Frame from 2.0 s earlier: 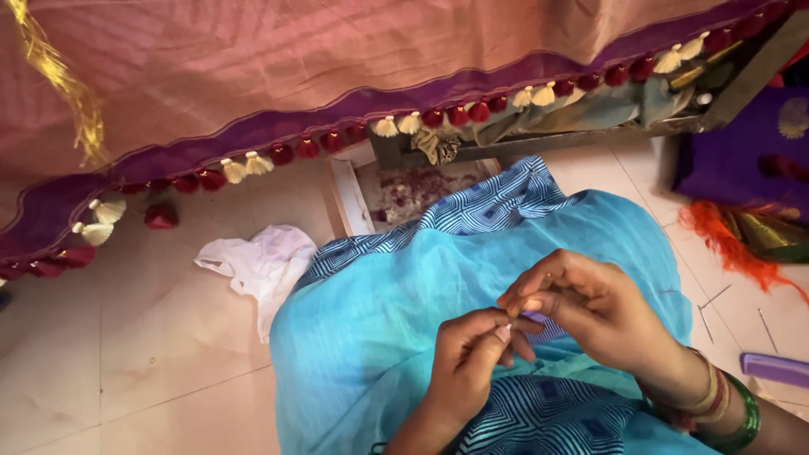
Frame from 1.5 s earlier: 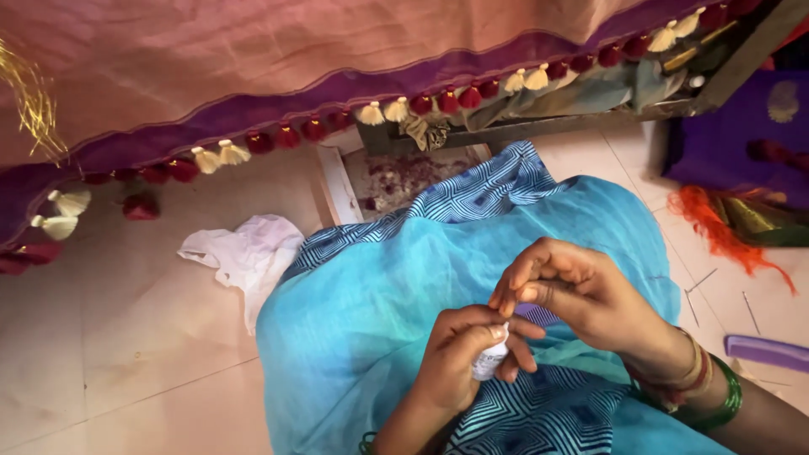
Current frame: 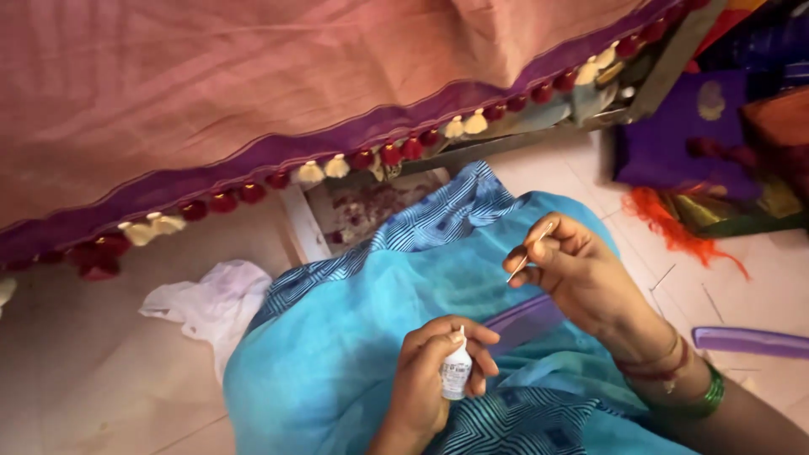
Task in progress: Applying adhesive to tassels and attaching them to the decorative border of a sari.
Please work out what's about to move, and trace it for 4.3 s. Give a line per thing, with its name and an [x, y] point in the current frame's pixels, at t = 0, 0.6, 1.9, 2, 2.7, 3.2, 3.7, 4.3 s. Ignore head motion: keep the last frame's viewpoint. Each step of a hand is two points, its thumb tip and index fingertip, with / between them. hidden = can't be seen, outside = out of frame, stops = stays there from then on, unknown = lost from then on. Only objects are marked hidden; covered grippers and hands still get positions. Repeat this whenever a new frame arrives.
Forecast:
white glue tube with yellow end: [456, 370] [449, 360] hidden hidden outside [14, 331] [33, 326] [1, 349]
pink sari with purple tasseled border: [291, 82] [291, 82] outside outside outside outside outside outside
left hand: [456, 333]/[489, 338] [452, 322]/[465, 321] outside outside [38, 371]/[19, 336] [42, 370]/[26, 341] [46, 369]/[28, 338] [2, 406]/[12, 354]
right hand: [542, 245]/[536, 246] [639, 274]/[640, 263] unknown

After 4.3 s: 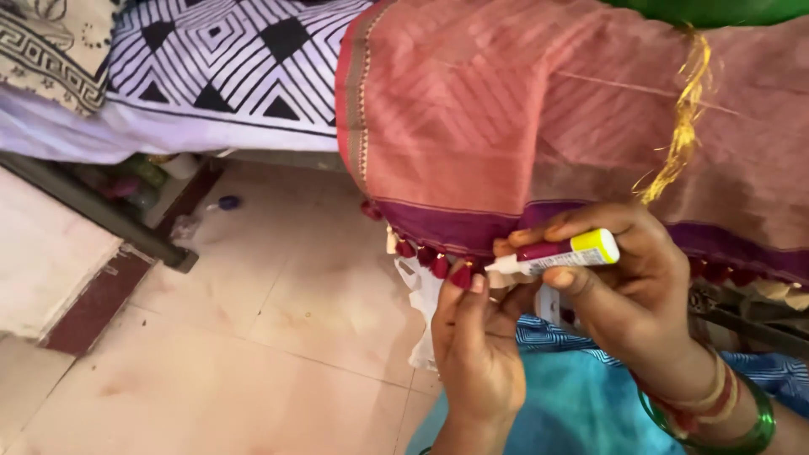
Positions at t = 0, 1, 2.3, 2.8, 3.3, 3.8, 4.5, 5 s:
white glue tube with yellow end: [557, 255] [629, 239] [618, 269] [626, 280] [610, 331] [612, 329] [608, 312] [643, 312]
pink sari with purple tasseled border: [600, 133] [601, 133] [617, 146] [627, 145] [619, 153] [612, 145] [614, 151] [618, 148]
left hand: [470, 281]/[492, 252] [490, 295]/[484, 265] [499, 302]/[489, 274] [497, 307]/[488, 284] [517, 310]/[486, 281] [507, 307]/[496, 286] [516, 300]/[493, 272] [529, 316]/[512, 268]
right hand: [556, 267]/[568, 236] [619, 265]/[630, 230] [616, 283]/[628, 252] [613, 294]/[630, 262] [594, 341]/[590, 316] [589, 346]/[584, 314] [611, 307]/[595, 286] [621, 325]/[624, 296]

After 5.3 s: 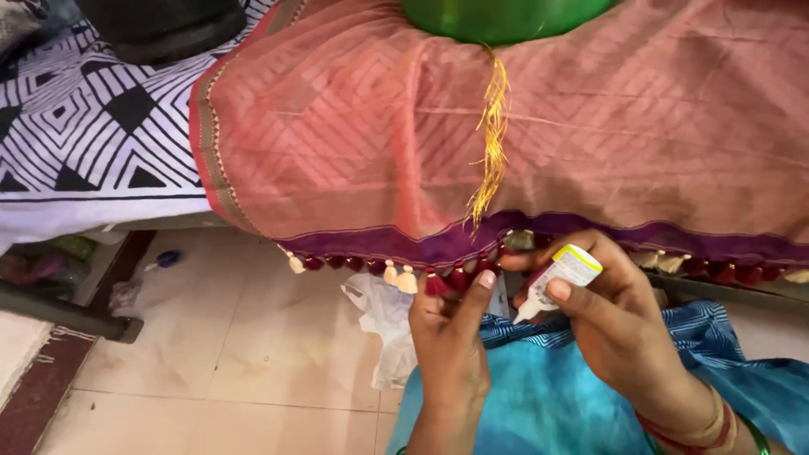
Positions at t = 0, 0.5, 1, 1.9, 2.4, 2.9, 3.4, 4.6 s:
white glue tube with yellow end: [560, 281] [543, 285] [612, 258] [580, 274] [579, 274] [571, 278] [585, 282] [584, 284]
left hand: [488, 278]/[466, 250] [487, 279]/[475, 262] [492, 290]/[460, 250] [497, 302]/[452, 257] [496, 301]/[448, 255] [494, 303]/[456, 262] [511, 303]/[509, 292] [501, 303]/[496, 284]
right hand: [560, 281]/[551, 261] [537, 291]/[533, 269] [596, 269]/[611, 235] [578, 285]/[592, 253] [568, 288]/[578, 254] [565, 290]/[577, 259] [587, 294]/[596, 262] [581, 296]/[591, 264]

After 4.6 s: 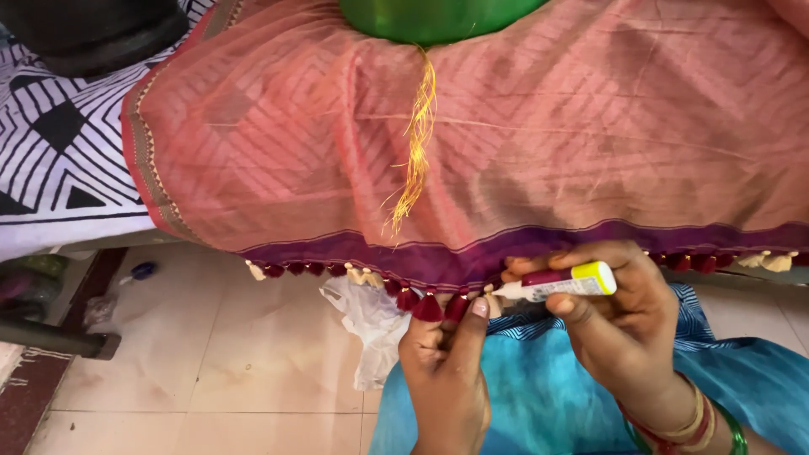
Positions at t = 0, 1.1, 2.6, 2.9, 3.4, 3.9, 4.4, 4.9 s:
white glue tube with yellow end: [560, 283] [589, 283] [653, 284] [637, 299] [668, 286] [683, 287] [689, 281] [721, 282]
pink sari with purple tasseled border: [480, 142] [487, 142] [504, 138] [498, 145] [500, 149] [499, 155] [504, 156] [521, 152]
left hand: [480, 305]/[474, 286] [508, 303]/[487, 275] [560, 315]/[546, 283] [553, 318]/[536, 288] [582, 332]/[570, 346] [584, 338]/[568, 320] [578, 339]/[556, 298] [595, 342]/[578, 302]
right hand: [557, 295]/[566, 263] [583, 297]/[592, 264] [657, 298]/[664, 263] [628, 311]/[640, 278] [673, 300]/[679, 267] [671, 302]/[682, 271] [690, 294]/[699, 262] [708, 296]/[719, 268]

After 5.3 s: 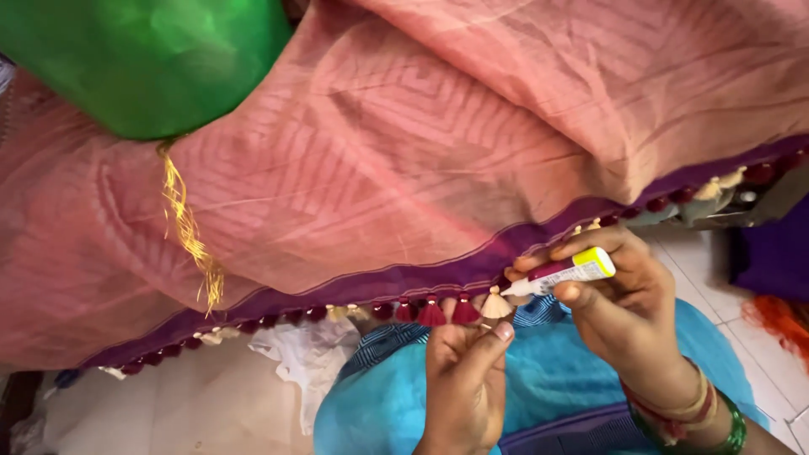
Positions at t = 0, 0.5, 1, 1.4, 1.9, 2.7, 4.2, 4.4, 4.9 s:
white glue tube with yellow end: [562, 273] [575, 275] [583, 276] [625, 269] [611, 282] [688, 252] [605, 339] [567, 362] [612, 333]
pink sari with purple tasseled border: [386, 171] [390, 171] [391, 176] [393, 180] [397, 184] [404, 179] [387, 178] [392, 172] [389, 170]
left hand: [507, 329]/[506, 300] [510, 332]/[507, 308] [510, 333]/[498, 288] [508, 358]/[504, 356] [524, 340]/[514, 306] [520, 339]/[507, 297] [491, 317]/[501, 308] [502, 319]/[516, 318] [508, 322]/[515, 321]
right hand: [566, 285]/[566, 252] [565, 291]/[572, 262] [581, 288]/[585, 260] [624, 283]/[625, 262] [613, 292]/[614, 266] [692, 261]/[690, 243] [591, 347]/[584, 319] [550, 374]/[539, 346] [590, 356]/[578, 332]

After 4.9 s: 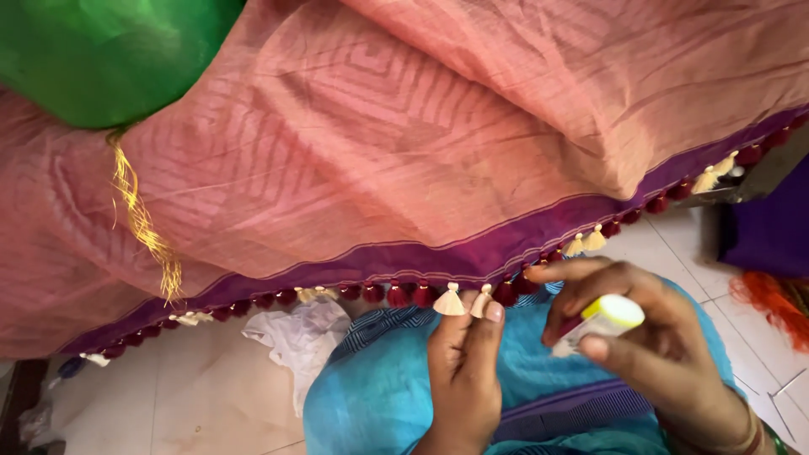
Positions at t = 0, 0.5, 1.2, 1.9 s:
white glue tube with yellow end: [599, 324] [563, 336] [520, 345] hidden
pink sari with purple tasseled border: [369, 158] [371, 151] [385, 146] [354, 136]
left hand: [495, 312]/[502, 311] [440, 309]/[446, 301] [455, 308]/[458, 276] [401, 311]/[397, 248]
right hand: [577, 347]/[565, 323] [580, 331]/[550, 317] [507, 369]/[497, 346] [736, 351]/[761, 342]

